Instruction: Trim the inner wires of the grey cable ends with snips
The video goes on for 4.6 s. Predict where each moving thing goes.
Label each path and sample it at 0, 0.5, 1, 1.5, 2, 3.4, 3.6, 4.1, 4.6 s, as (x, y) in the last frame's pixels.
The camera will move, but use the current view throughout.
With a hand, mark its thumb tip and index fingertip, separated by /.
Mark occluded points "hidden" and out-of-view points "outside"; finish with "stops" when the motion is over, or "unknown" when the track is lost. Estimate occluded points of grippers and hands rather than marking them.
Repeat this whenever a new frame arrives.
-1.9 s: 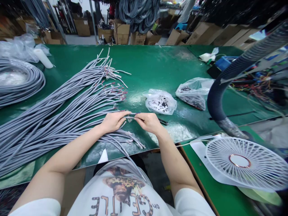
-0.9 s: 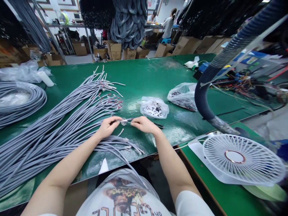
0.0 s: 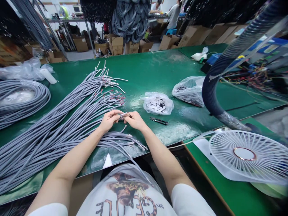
grey cable: (121, 116) (120, 115) (117, 111) (121, 112) (121, 114) (117, 111) (118, 111) (119, 112) (124, 117)
right hand: (126, 119)/(125, 123) (122, 116)/(119, 112) (126, 115)/(125, 116) (122, 112)/(124, 112) (123, 115)/(122, 114) (132, 114)/(128, 113) (123, 118)/(123, 111) (139, 120)/(138, 120) (157, 122)/(156, 118)

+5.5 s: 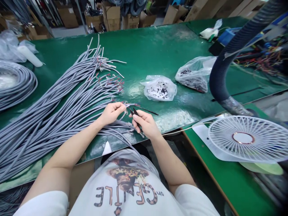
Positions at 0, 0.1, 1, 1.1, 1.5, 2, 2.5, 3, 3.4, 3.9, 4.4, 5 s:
black snips: (136, 116) (136, 116) (132, 112) (131, 112) (158, 102) (134, 117) (135, 116) (146, 109) (136, 115) (134, 114) (139, 107) (140, 103)
grey cable: (124, 107) (124, 107) (123, 106) (123, 105) (124, 110) (125, 109) (125, 110) (128, 112) (128, 116) (128, 117) (125, 106) (126, 107)
left hand: (128, 107)/(123, 114) (128, 107)/(123, 114) (126, 104)/(123, 112) (126, 104)/(123, 111) (127, 109)/(123, 116) (126, 108)/(122, 115) (127, 108)/(123, 115) (129, 112)/(125, 118) (130, 115)/(122, 120) (129, 117)/(125, 121) (125, 105)/(122, 113) (127, 110)/(129, 111)
right hand: (133, 115)/(130, 117) (133, 115)/(130, 117) (131, 109)/(129, 112) (130, 109)/(128, 111) (155, 97)/(153, 99) (134, 113)/(130, 116) (133, 112)/(130, 116) (139, 109)/(137, 106) (137, 115)/(131, 116) (131, 114)/(132, 118) (130, 109)/(128, 104) (133, 104)/(130, 104)

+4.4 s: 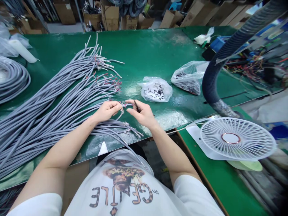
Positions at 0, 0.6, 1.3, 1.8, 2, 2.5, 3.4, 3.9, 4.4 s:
black snips: (137, 107) (139, 103) (132, 106) (131, 106) (128, 107) (126, 104) (129, 118) (127, 121) (125, 122)
grey cable: (122, 106) (123, 107) (124, 111) (121, 105) (122, 106) (121, 107) (120, 117) stops
left hand: (123, 105)/(119, 113) (125, 110)/(126, 111) (126, 115)/(127, 114) (121, 105)/(123, 104) (122, 107)/(124, 106) (124, 110)/(123, 112) (121, 118)/(118, 119) stops
right hand: (128, 109)/(126, 104) (131, 104)/(127, 104) (127, 109)/(129, 113) (124, 106)/(126, 111) (125, 107)/(124, 109) (124, 106)/(125, 109) (127, 121)/(124, 120) (126, 123)/(121, 123) (123, 124)/(123, 126)

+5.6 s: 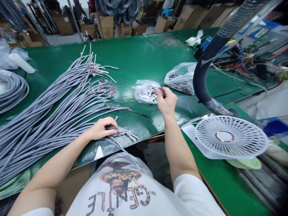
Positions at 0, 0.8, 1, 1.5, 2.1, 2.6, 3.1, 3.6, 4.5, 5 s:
black snips: (163, 93) (124, 122) (121, 119) (119, 114) (119, 114) (118, 111) (117, 114) (113, 108) (112, 114) (116, 116)
grey cable: hidden (111, 122) (109, 120) (108, 117) (107, 116) (108, 118) (107, 119) (104, 118) (104, 115) (103, 115)
left hand: (118, 132)/(118, 130) (113, 124)/(114, 120) (113, 122)/(111, 119) (110, 120)/(109, 120) (110, 119)/(108, 118) (105, 121)/(107, 121) (109, 122)/(107, 118) (104, 122)/(107, 111) (103, 118)/(105, 111) (103, 118)/(105, 111)
right hand: (158, 90)/(157, 90) (115, 124)/(113, 122) (112, 120)/(111, 121) (111, 117)/(111, 119) (111, 116)/(110, 118) (109, 114)/(110, 116) (108, 116)/(108, 118) (105, 114)/(107, 113) (106, 115)/(108, 118) (110, 118)/(107, 114)

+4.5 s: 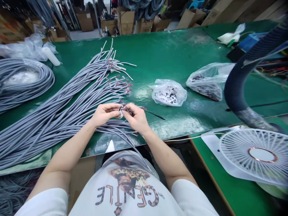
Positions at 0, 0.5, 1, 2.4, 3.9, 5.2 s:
black snips: (129, 111) (132, 113) (130, 114) (131, 117) (131, 113) (157, 104)
grey cable: (121, 110) (120, 111) (121, 114) (123, 116) (125, 112) hidden
left hand: (120, 113)/(121, 107) (120, 113)/(121, 107) (123, 116)/(124, 110) (124, 120)/(127, 110) (128, 109)/(126, 108) (129, 115)/(132, 111)
right hand: (122, 111)/(124, 114) (126, 115)/(123, 111) (125, 117)/(122, 112) (125, 119)/(124, 116) (125, 114)/(129, 118) (147, 101)/(151, 107)

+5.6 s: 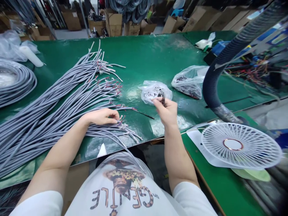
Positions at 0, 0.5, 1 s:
black snips: (163, 101) (129, 108) (123, 107)
grey cable: (119, 121) (117, 110) (116, 107)
left hand: (117, 123)/(117, 123) (116, 114)/(117, 114) (117, 109)/(116, 109)
right hand: (154, 100)/(152, 102) (118, 109)/(118, 111) (119, 110)/(115, 103)

